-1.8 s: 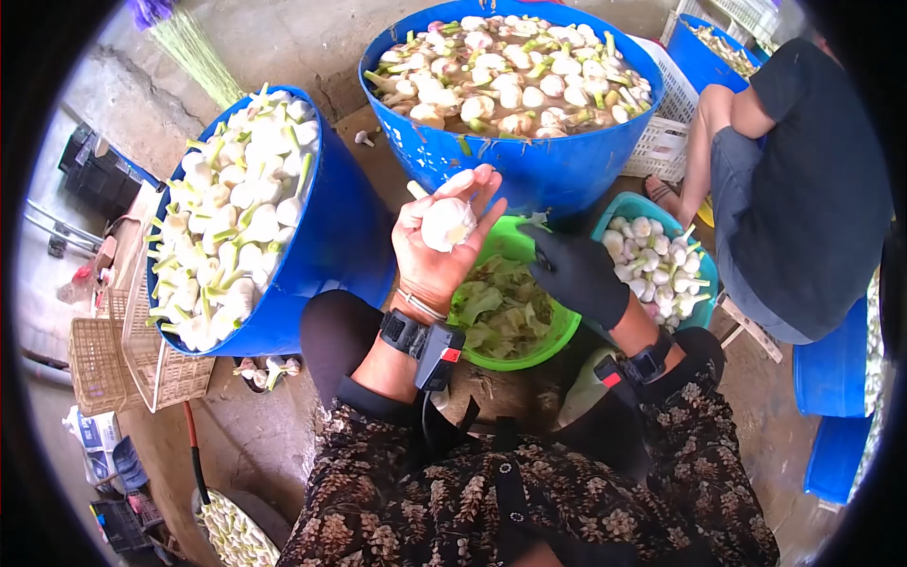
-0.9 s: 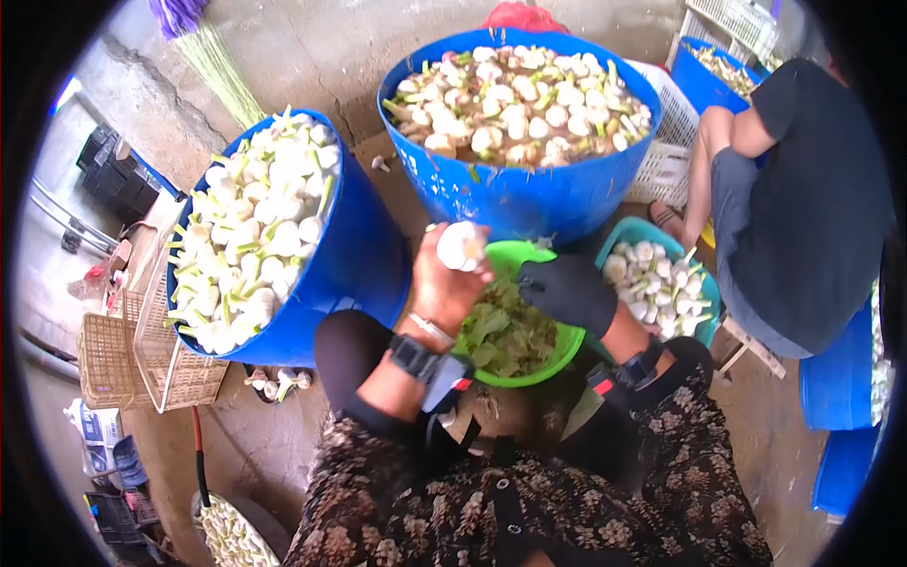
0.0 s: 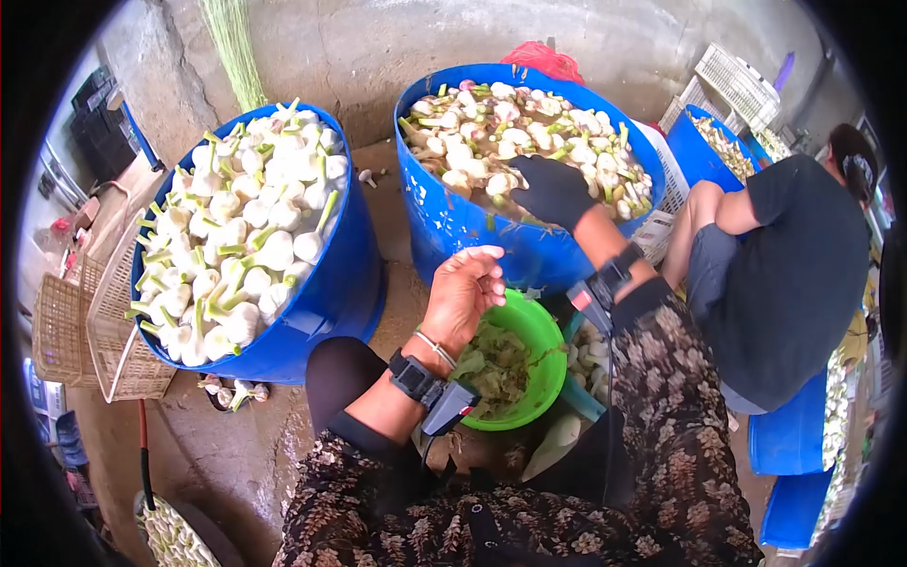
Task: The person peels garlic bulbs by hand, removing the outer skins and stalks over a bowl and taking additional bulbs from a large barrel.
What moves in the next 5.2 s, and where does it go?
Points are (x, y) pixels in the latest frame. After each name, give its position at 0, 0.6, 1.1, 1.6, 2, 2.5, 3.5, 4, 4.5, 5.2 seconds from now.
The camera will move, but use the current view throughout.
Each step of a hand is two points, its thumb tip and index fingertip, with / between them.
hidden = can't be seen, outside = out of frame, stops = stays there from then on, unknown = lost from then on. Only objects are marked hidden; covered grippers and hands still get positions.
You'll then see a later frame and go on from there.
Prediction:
white garlic bulb with green stalk: (500, 184) (521, 229) (531, 293) (536, 291) (531, 307) (536, 293) (532, 293) (477, 288) (263, 127) hidden
left hand: (487, 258)/(497, 254) (512, 261)/(502, 234) (543, 315)/(527, 264) (525, 290)/(539, 275) (548, 314)/(538, 294) (538, 300)/(526, 277) (516, 291)/(524, 270) (470, 259)/(503, 246) (261, 114)/(267, 112) (501, 260)/(509, 260)
right hand: (515, 191)/(516, 168) (514, 249)/(532, 180) (560, 307)/(555, 278) (568, 297)/(554, 285) (554, 311)/(543, 300) (555, 305)/(544, 297) (540, 321)/(546, 312) (549, 340)/(546, 324) (516, 339)/(511, 329) (534, 156)/(527, 144)

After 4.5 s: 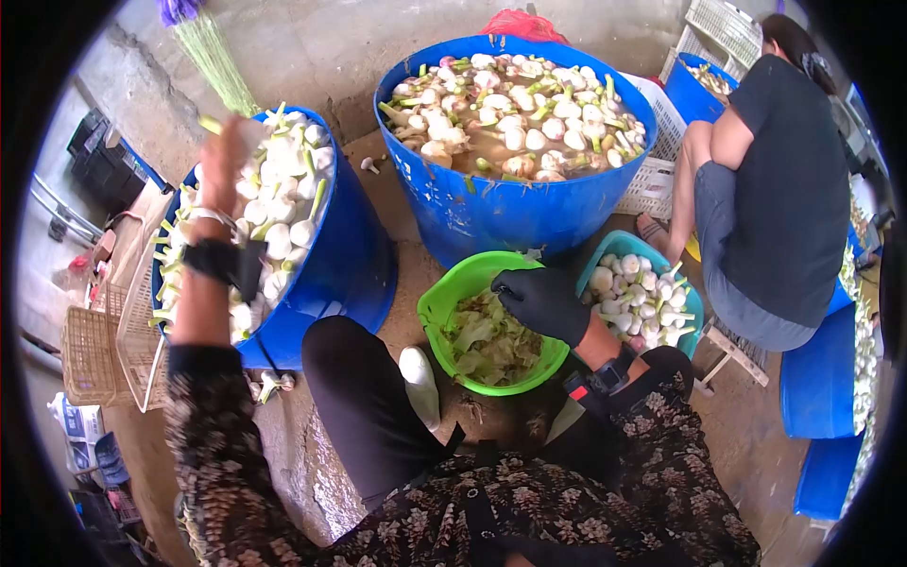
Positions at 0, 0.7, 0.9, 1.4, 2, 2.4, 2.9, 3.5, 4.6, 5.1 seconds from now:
pink-tinged garlic bulb with green stalk: hidden hidden hidden (446, 110) (499, 234) (512, 231) (514, 247) (507, 249) (506, 239) (518, 262)
left hand: (238, 124)/(246, 121) (476, 217)/(484, 217) (456, 202)/(464, 202) (426, 183)/(431, 177) (519, 255)/(495, 207) (529, 248)/(514, 206) (522, 242)/(522, 233) (526, 256)/(514, 232) (505, 244)/(502, 210) (506, 268)/(510, 232)
right hand: (506, 296)/(501, 287) (506, 115)/(500, 105) (442, 121)/(449, 112) (447, 125)/(450, 96) (530, 241)/(522, 212) (542, 228)/(532, 216) (539, 241)/(528, 232) (542, 239)/(534, 242) (528, 257)/(528, 255) (561, 239)/(562, 217)

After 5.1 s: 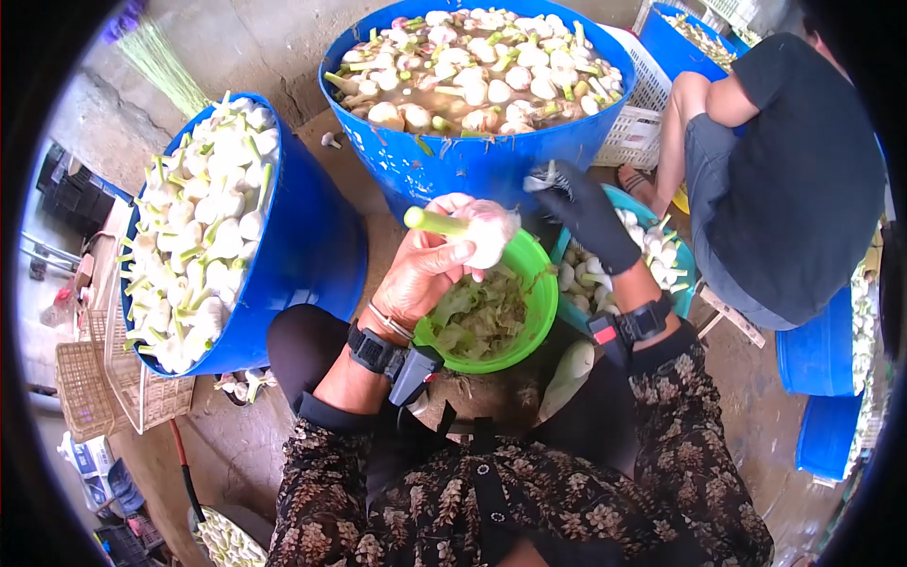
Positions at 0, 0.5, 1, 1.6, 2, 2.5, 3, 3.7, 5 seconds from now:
pink-tinged garlic bulb with green stalk: (482, 232) (480, 242) (484, 257) (506, 261) (480, 235) (499, 261) (494, 256) (420, 241) hidden
left hand: (466, 242)/(472, 197) (465, 258)/(479, 191) (482, 286)/(495, 213) (494, 272)/(508, 231) (459, 240)/(487, 210) (474, 266)/(504, 222) (480, 281)/(489, 193) (396, 232)/(429, 220) (459, 194)/(464, 189)
right hand: (534, 200)/(533, 174) (534, 192)/(536, 180) (553, 188)/(551, 168) (516, 224)/(514, 215) (514, 236)/(512, 202) (522, 249)/(513, 232) (524, 234)/(518, 221) (494, 243)/(489, 225) (525, 137)/(528, 135)

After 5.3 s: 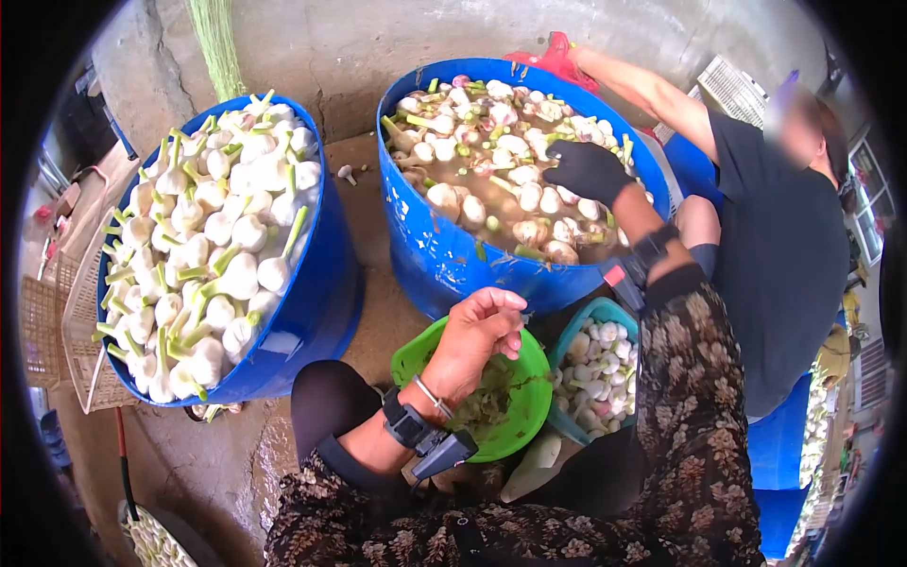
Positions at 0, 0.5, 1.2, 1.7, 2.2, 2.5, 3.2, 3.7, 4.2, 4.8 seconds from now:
large garlic bulb with thick stalk: hidden (513, 151) (524, 341) (533, 335) (525, 341) (529, 355) (523, 348) (511, 343) (507, 361) (523, 362)
left hand: (516, 315)/(520, 307) (472, 275)/(475, 263) (521, 356)/(532, 305) (525, 350)/(553, 309) (527, 370)/(532, 312) (531, 379)/(540, 328) (513, 352)/(536, 333) (531, 365)/(526, 327) (508, 390)/(515, 334) (516, 376)/(530, 327)
right hand: (546, 177)/(550, 155) (506, 172)/(510, 110) (571, 345)/(557, 323) (554, 340)/(543, 317) (553, 343)/(548, 314) (551, 339)/(542, 326) (549, 338)/(538, 323) (560, 343)/(543, 323) (527, 369)/(531, 337) (562, 350)/(567, 344)

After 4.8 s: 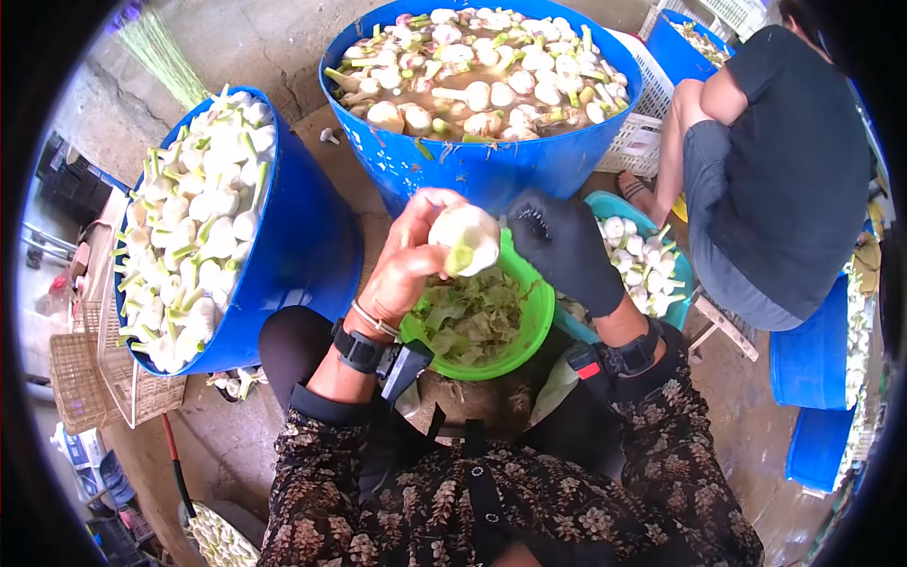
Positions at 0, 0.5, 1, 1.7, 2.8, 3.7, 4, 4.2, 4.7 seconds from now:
large garlic bulb with thick stalk: (463, 238) (473, 239) (488, 286) (468, 266) (510, 234) hidden hidden hidden hidden
left hand: (453, 252)/(468, 201) (466, 257)/(473, 205) (474, 309)/(492, 221) (465, 291)/(466, 230) (478, 306)/(486, 266) (482, 350)/(484, 330) (485, 315)/(475, 302) (485, 298)/(474, 289) (483, 299)/(487, 259)
right hand: (514, 222)/(519, 215) (505, 248)/(521, 236) (503, 233)/(512, 222) (511, 232)/(506, 208) (520, 241)/(505, 203) (334, 209)/(325, 196) (490, 68)/(483, 65) (479, 70)/(474, 60) (481, 30)/(479, 20)

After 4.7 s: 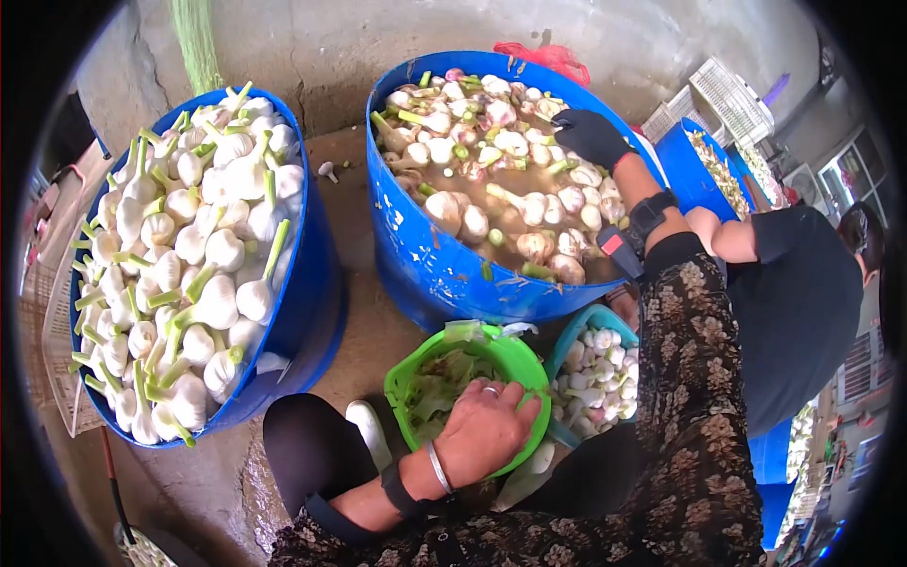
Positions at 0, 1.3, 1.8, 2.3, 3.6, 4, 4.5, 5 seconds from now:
garlic bulb with dry stem: hidden (523, 377) (528, 372) (509, 371) (533, 414) (533, 400) (540, 404) (521, 401)
left hand: (523, 434)/(534, 399) (546, 408)/(519, 340) (543, 401)/(527, 348) (531, 395)/(503, 349) (526, 430)/(533, 366) (545, 407)/(528, 368) (550, 420)/(548, 373) (549, 450)/(551, 385)
right hand: (557, 134)/(553, 119) (579, 382)/(588, 338) (546, 384)/(537, 348) (545, 377)/(545, 354) (547, 390)/(543, 370) (560, 399)/(568, 386) (564, 394)/(562, 390) (539, 392)/(542, 377)

